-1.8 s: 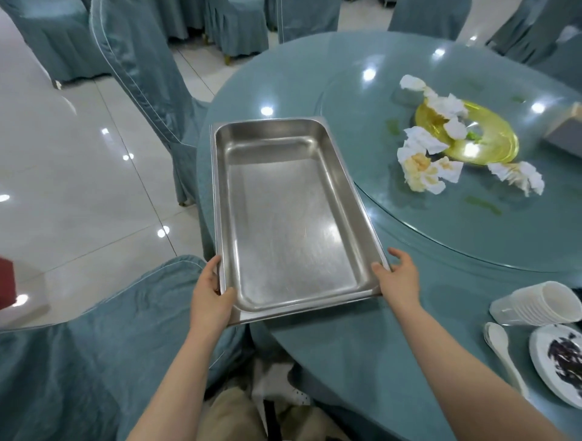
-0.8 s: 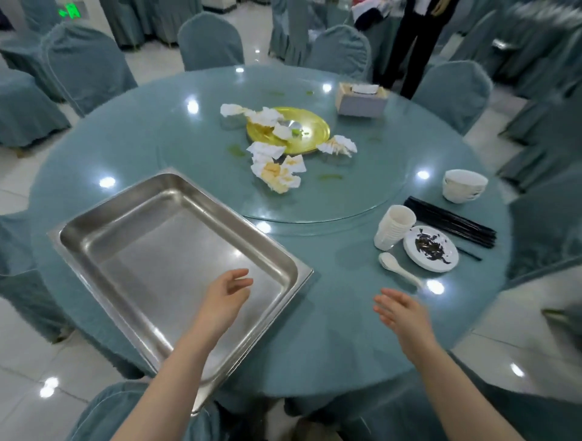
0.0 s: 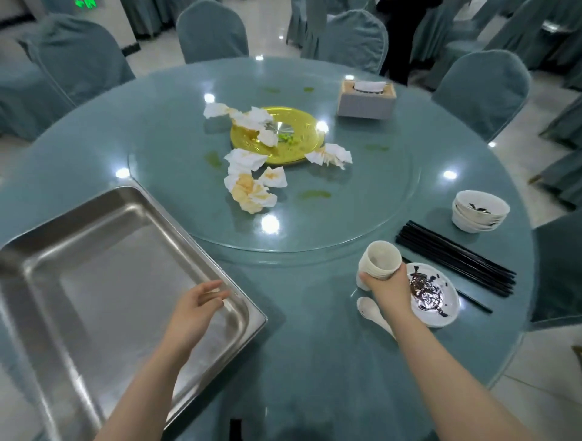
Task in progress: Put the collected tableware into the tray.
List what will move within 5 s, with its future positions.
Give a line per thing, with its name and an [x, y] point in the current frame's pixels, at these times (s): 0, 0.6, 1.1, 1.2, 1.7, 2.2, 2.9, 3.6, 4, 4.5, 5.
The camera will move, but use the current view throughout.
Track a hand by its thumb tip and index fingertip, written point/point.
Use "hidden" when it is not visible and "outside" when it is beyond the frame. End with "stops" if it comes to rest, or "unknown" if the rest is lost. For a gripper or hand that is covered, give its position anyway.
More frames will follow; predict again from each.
stack of white cups: [378, 265] [213, 288] [202, 314] [209, 313] [200, 305] [210, 311] stops
small white plates with dark scraps: [429, 294] [429, 294] [429, 294] [429, 294] [429, 294] [429, 294] [425, 295] [342, 294] [314, 285] [201, 277] [145, 278]
white ceramic spoons: [375, 315] [375, 315] [375, 315] [375, 315] [375, 315] [375, 315] [375, 315] [375, 315] [376, 316] [324, 288] [268, 262]
left hand: [221, 301]/[224, 282] [214, 310]/[200, 268] [193, 306]/[195, 298] [184, 296]/[196, 297] [162, 315]/[161, 301] [190, 290]/[196, 282] [277, 291]/[283, 283] [320, 298]/[320, 293] [290, 297]/[295, 285] [180, 299]/[185, 286] [132, 295]/[130, 287]
right hand: [359, 276]/[373, 261] [199, 316]/[223, 276] [210, 332]/[220, 301] [217, 326]/[225, 297] [191, 311]/[211, 285] [280, 312]/[278, 303] [427, 319]/[427, 322] [370, 311]/[373, 302] [386, 335]/[393, 319] [339, 307]/[337, 316] [278, 280]/[281, 281]

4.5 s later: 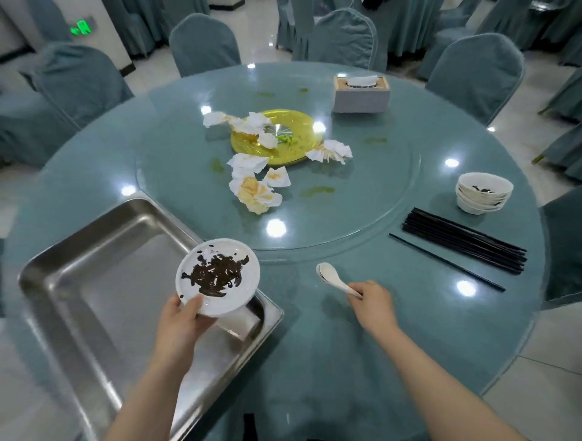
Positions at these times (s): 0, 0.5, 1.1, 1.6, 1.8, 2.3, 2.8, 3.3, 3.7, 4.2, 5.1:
small white plates with dark scraps: [217, 277] [163, 284] [175, 277] stops
white ceramic spoons: [336, 280] [281, 259] [189, 261] [179, 272] stops
bundle of black chopsticks: [464, 242] [464, 242] [464, 242] [464, 242] [464, 242] [464, 242] [464, 242] [458, 249] [427, 278] [417, 301] [370, 294]
left hand: [199, 299]/[203, 287] [153, 301]/[150, 294] [156, 295]/[161, 287] [137, 291]/[139, 279] [161, 275]/[166, 263] [272, 255]/[282, 247] [340, 300]/[322, 252] [336, 316]/[321, 256] [338, 316]/[321, 256] [349, 297]/[332, 256] [347, 292]/[356, 257]
right hand: [353, 297]/[352, 305] [291, 275]/[294, 276] [198, 268]/[197, 269] [208, 269]/[208, 265] [271, 274]/[264, 268] [405, 308]/[406, 299] [445, 273]/[476, 244] [455, 258]/[475, 232] [432, 287]/[431, 268] [421, 311]/[422, 294] [392, 313]/[386, 303]

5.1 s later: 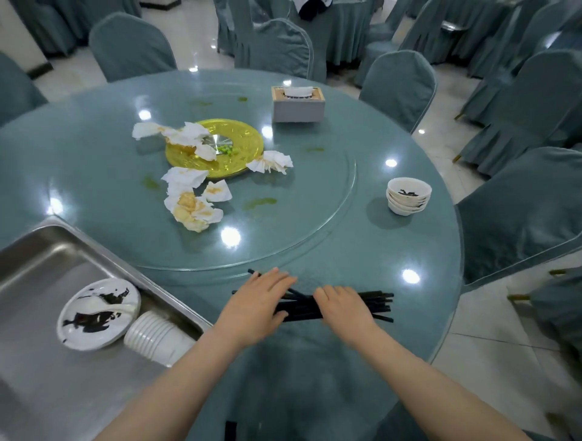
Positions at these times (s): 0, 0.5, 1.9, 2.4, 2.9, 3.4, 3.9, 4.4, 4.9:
bundle of black chopsticks: [311, 306] [191, 311] [72, 354] [48, 345] stops
stack of white bowls: [408, 195] [408, 195] [408, 195] [408, 195] [408, 195] [407, 200] [373, 217] [299, 242] [179, 296]
left hand: [288, 306]/[295, 270] [166, 333]/[160, 322] [71, 356]/[59, 328] [190, 305]/[186, 271] [283, 261]/[277, 232] [283, 260]/[275, 233] [281, 261]/[274, 235] [266, 239]/[271, 240] [133, 314]/[138, 302]
right hand: [334, 320]/[327, 311] [205, 312]/[194, 307] [166, 318]/[164, 285] [292, 289]/[297, 267] [395, 242]/[396, 239] [410, 191]/[400, 204] [384, 228]/[381, 226] [323, 247]/[316, 248] [190, 299]/[186, 298]

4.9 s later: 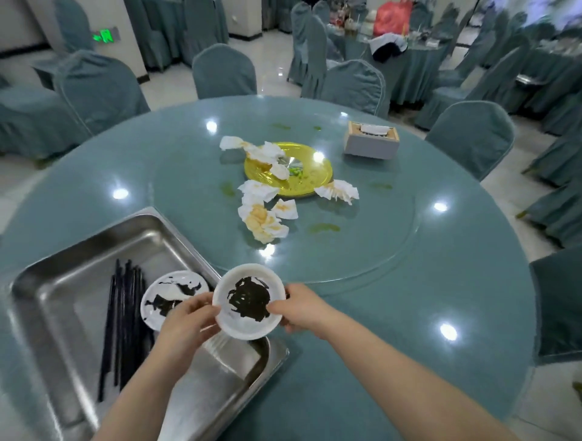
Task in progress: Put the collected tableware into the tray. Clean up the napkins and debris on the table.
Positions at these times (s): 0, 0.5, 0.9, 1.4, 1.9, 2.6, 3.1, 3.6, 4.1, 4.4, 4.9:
stack of white bowls: [249, 301] [186, 358] [196, 370] [197, 365] stops
crumpled orange-stained napkin: [263, 223] [263, 223] [263, 223] [263, 223] [263, 223] [259, 232] [261, 234] [259, 236] [238, 208] [236, 198] [239, 185]
crumpled white napkin: [337, 191] [337, 191] [337, 191] [337, 191] [337, 191] [339, 187] [297, 198] [311, 204] [286, 193] [298, 194] [315, 167]
small stained napkin: [285, 209] [285, 209] [285, 209] [285, 209] [285, 209] [285, 209] [281, 211] [301, 213] [284, 201] [293, 199] [311, 170]
flat white napkin: [258, 191] [258, 191] [258, 191] [258, 191] [258, 191] [258, 191] [258, 191] [258, 191] [274, 196] [284, 201] [308, 171]
left hand: [220, 309]/[227, 299] [140, 378]/[151, 368] [144, 382]/[155, 376] [179, 315]/[185, 302] [241, 258]/[246, 249] [274, 237]/[266, 214] [275, 234]/[270, 215] [256, 231]/[266, 216] [238, 201]/[242, 182] [237, 190]/[241, 171] [242, 176]/[243, 159]
right hand: [270, 307]/[266, 305] [198, 352]/[209, 348] [208, 356]/[218, 356] [277, 292]/[271, 288] [336, 244]/[331, 241] [331, 195]/[334, 186] [285, 211]/[282, 205] [313, 211]/[303, 210] [291, 195]/[284, 192] [291, 204]/[292, 197] [319, 176]/[311, 168]

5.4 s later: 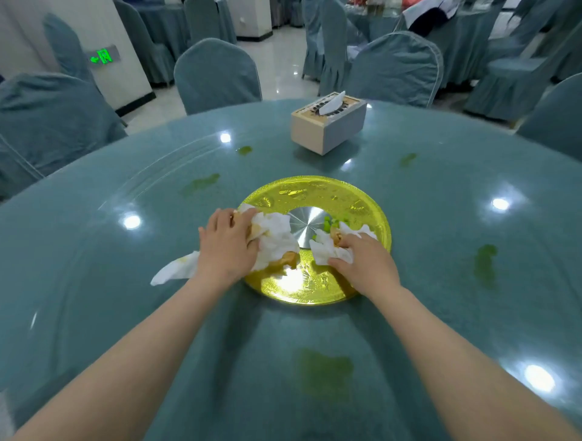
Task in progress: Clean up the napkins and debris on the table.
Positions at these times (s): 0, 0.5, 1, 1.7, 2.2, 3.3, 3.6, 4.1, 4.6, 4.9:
crumpled orange-stained napkin: [241, 225] [213, 258] [80, 373] outside outside stops
crumpled white napkin: [350, 238] [356, 252] [222, 364] outside outside stops
small stained napkin: [339, 246] [349, 262] [189, 402] outside hidden hidden hidden hidden hidden hidden
flat white napkin: [332, 250] [344, 269] [202, 385] outside hidden hidden hidden hidden hidden hidden
long stained white napkin: [259, 239] [220, 252] [72, 362] outside outside stops
small white napkin wad: [323, 247] [340, 272] [170, 420] outside hidden hidden hidden hidden hidden hidden
green vegetable bits: [332, 224] [332, 224] [332, 224] [332, 224] [332, 224] [332, 224] [332, 224] [324, 234] [323, 244] [324, 254]
left hand: [255, 240]/[251, 211] [206, 270]/[208, 248] outside/[8, 400] outside outside [218, 432]/[214, 359] [248, 337]/[234, 286] [283, 263]/[283, 237] [320, 241]/[319, 221] [321, 251]/[323, 246]
right hand: [329, 257]/[337, 244] [355, 269]/[353, 261] [208, 415]/[201, 385] outside outside [396, 437]/[396, 394] [361, 325]/[363, 296] [340, 239]/[337, 212] [328, 244]/[321, 231] [329, 249]/[322, 242]

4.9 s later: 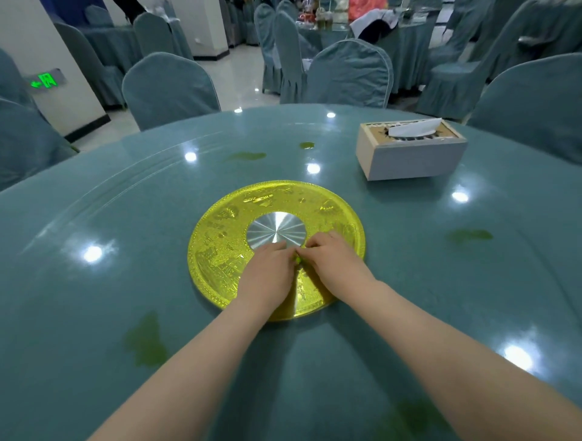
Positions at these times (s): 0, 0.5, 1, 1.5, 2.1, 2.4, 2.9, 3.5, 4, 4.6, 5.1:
green vegetable bits: [297, 259] [313, 263] [332, 268] [358, 274] [402, 311] [406, 420] outside hidden hidden hidden hidden
left hand: [293, 256]/[296, 251] [286, 261]/[295, 263] [248, 269]/[245, 269] [273, 291]/[265, 304] [292, 305]/[285, 318] [285, 401]/[286, 430] unknown
right hand: [303, 253]/[295, 246] [308, 267]/[301, 264] [337, 248]/[337, 246] [353, 258]/[350, 255] [381, 298]/[380, 289] [389, 354]/[365, 369] outside unknown

